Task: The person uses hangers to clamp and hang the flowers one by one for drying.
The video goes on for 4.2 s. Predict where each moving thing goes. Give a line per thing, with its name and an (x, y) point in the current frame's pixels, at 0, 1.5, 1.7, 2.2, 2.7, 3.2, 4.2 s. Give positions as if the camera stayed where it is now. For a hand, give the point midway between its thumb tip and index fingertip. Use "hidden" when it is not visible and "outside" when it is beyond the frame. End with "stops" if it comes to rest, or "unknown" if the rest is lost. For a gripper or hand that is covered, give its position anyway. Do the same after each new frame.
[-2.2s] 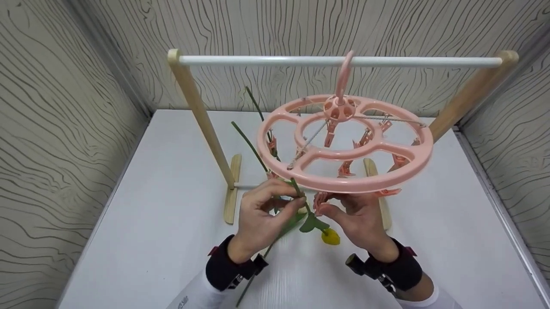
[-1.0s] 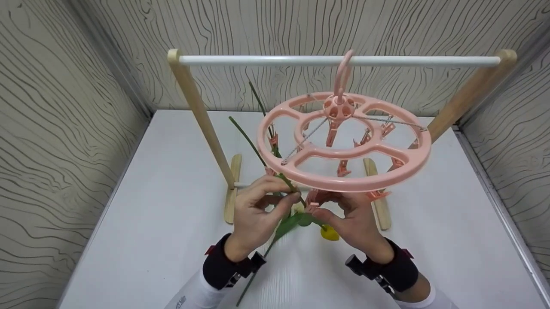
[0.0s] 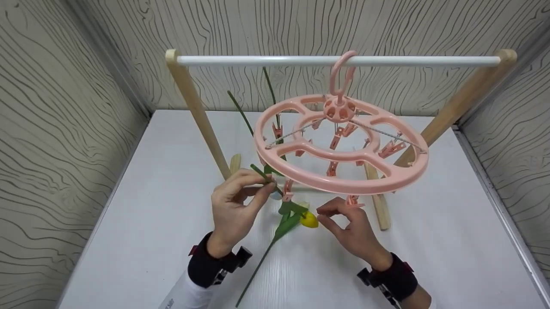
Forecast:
yellow tulip: (286, 200) (275, 192) (275, 192) (274, 193) (275, 193) (275, 192) (292, 201)
white tulip: (275, 239) (275, 239) (280, 242) (291, 245) (304, 246) (316, 246) (327, 243)
left hand: (279, 191) (267, 182) (267, 182) (267, 183) (267, 182) (268, 183) (275, 188)
right hand: (324, 223) (280, 252) (284, 253) (295, 256) (306, 257) (318, 255) (329, 251)

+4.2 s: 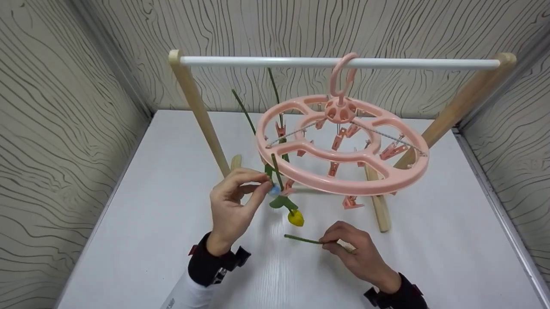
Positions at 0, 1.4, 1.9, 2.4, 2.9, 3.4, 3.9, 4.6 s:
white tulip: (327, 244) (319, 236) (318, 236) (317, 235) (317, 234) (316, 228) (316, 218) (325, 213)
left hand: (276, 189) (318, 233) (319, 233) (319, 235) (318, 232) (318, 227) (318, 219) (328, 211)
right hand: (328, 252) (329, 245) (364, 218) (378, 196) (373, 197) (368, 202) (356, 205) (343, 206)

